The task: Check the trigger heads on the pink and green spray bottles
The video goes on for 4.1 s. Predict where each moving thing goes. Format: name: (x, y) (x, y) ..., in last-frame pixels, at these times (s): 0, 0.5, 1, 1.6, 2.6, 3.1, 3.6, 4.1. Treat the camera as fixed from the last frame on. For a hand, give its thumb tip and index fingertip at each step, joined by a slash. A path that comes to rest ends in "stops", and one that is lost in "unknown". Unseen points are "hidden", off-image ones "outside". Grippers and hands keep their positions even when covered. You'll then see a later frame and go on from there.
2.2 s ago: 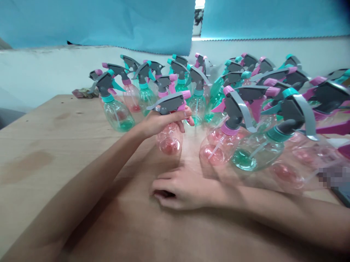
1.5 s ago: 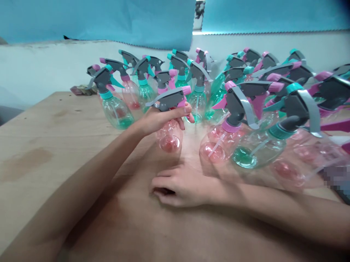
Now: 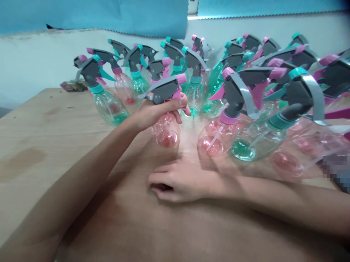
left hand: (191, 100)/(185, 108) (189, 100)/(183, 107) (195, 100)/(185, 108) (192, 101)/(185, 107) (186, 101)/(183, 110) (186, 102)/(178, 113) (191, 100)/(187, 110) (191, 100)/(180, 113)

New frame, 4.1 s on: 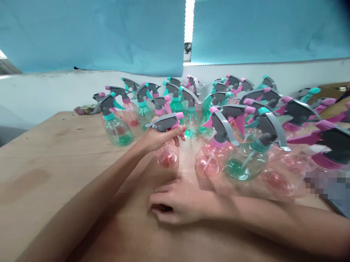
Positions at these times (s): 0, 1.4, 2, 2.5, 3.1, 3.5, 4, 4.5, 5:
pink spray bottle with grey trigger head: (167, 143) (142, 126) (140, 123) stops
pink spray bottle with grey trigger head: (214, 149) (214, 149) (214, 149) (214, 149) (188, 149) (177, 145) (174, 141) (172, 143) (171, 145)
left hand: (188, 129)/(181, 138) (144, 112)/(141, 104) (164, 99)/(155, 94) (220, 160)/(215, 131) (201, 150)/(198, 147) (198, 137)/(190, 139) (191, 137)/(192, 135) (190, 140)/(197, 128) (188, 142)/(194, 137)

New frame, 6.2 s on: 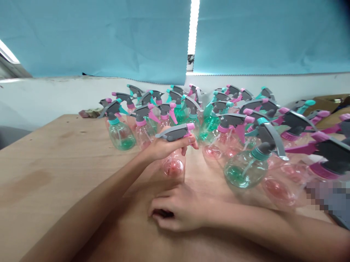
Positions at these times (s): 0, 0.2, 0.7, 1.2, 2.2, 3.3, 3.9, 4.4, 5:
left hand: (197, 140)/(193, 146) (198, 140)/(193, 148) (196, 140)/(193, 146) (193, 140)/(186, 150) (197, 140)/(189, 149) (198, 140)/(192, 148) (200, 140)/(192, 148) (201, 141)/(189, 150) (198, 142)/(187, 150)

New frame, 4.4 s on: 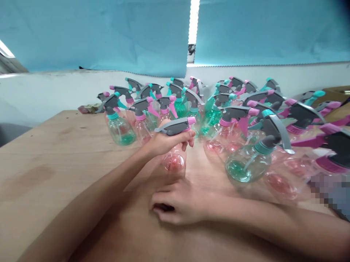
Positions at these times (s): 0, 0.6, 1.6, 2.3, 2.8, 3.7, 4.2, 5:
left hand: (201, 135)/(189, 144) (199, 136)/(187, 145) (201, 135)/(190, 144) (203, 135)/(190, 143) (203, 133)/(195, 141) (202, 132)/(197, 140) (201, 136)/(188, 145) (203, 134)/(187, 144)

